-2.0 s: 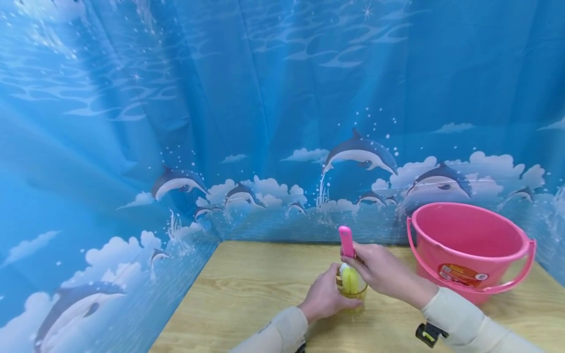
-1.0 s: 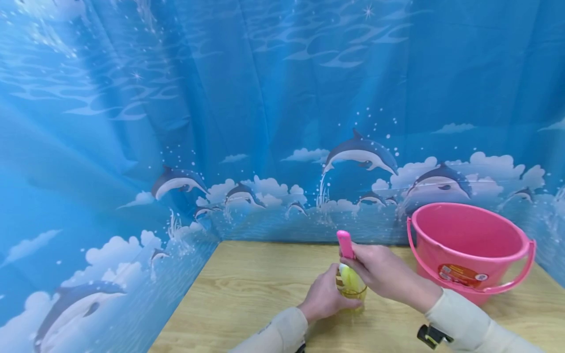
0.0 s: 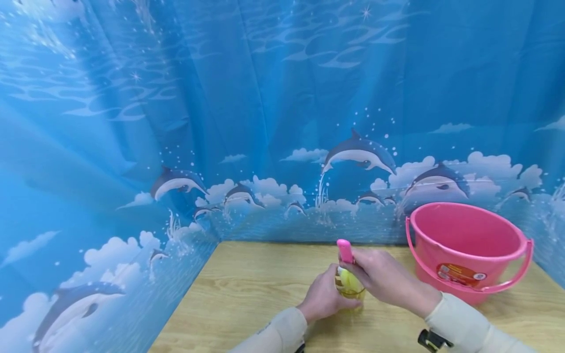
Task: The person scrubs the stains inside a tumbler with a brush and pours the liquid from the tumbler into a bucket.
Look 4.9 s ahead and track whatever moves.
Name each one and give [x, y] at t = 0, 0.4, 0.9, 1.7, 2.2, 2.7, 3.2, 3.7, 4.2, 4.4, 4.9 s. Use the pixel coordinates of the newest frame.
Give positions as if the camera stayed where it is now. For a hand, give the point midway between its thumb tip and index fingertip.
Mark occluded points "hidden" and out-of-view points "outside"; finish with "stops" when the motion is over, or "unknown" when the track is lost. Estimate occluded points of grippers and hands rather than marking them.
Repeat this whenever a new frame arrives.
sponge brush with pink handle: [348, 264] [346, 267] [346, 269] [345, 273] [346, 275] [347, 276] [349, 277] [348, 276] [359, 246] [359, 239] [354, 237]
right hand: [342, 267] [340, 270] [340, 270] [339, 273] [339, 277] [342, 279] [342, 279] [343, 279] [350, 245] [350, 239] [346, 234]

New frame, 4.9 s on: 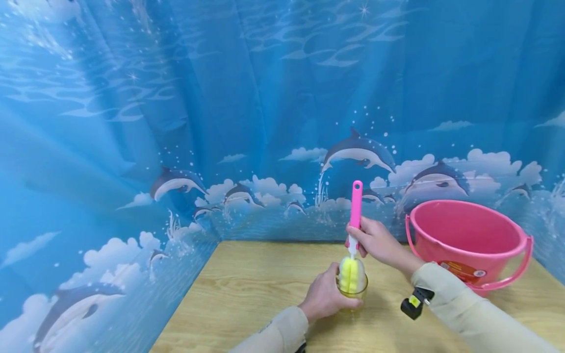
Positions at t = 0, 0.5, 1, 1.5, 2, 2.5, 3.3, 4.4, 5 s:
sponge brush with pink handle: [354, 235] [353, 237] [352, 238] [352, 238] [352, 239] [351, 241] [355, 237] [352, 241] [351, 247]
right hand: [346, 233] [346, 235] [345, 236] [345, 237] [345, 238] [344, 240] [347, 236] [346, 241] [346, 246]

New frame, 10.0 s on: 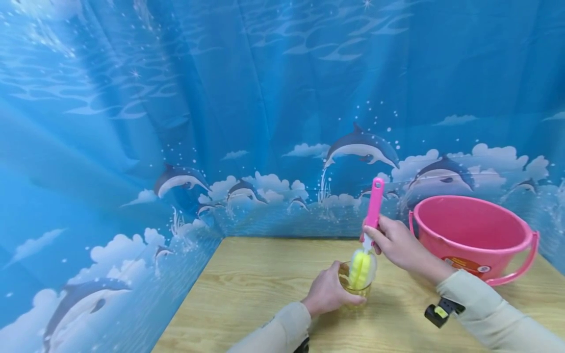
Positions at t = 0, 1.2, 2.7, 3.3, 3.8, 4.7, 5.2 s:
sponge brush with pink handle: [369, 233] [402, 243] [389, 285] [386, 286] stops
right hand: [363, 231] [389, 245] [388, 288] [383, 289] [380, 290] [380, 292] [384, 289]

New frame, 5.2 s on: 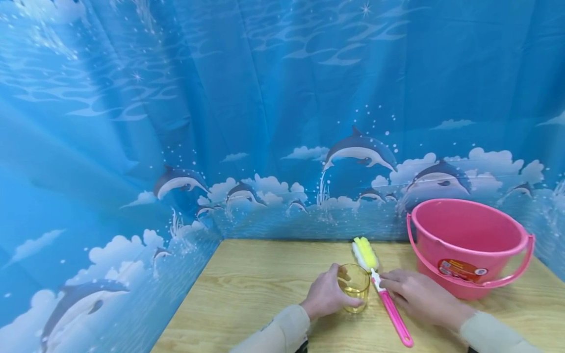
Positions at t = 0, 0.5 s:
right hand: [383, 291] [401, 264]

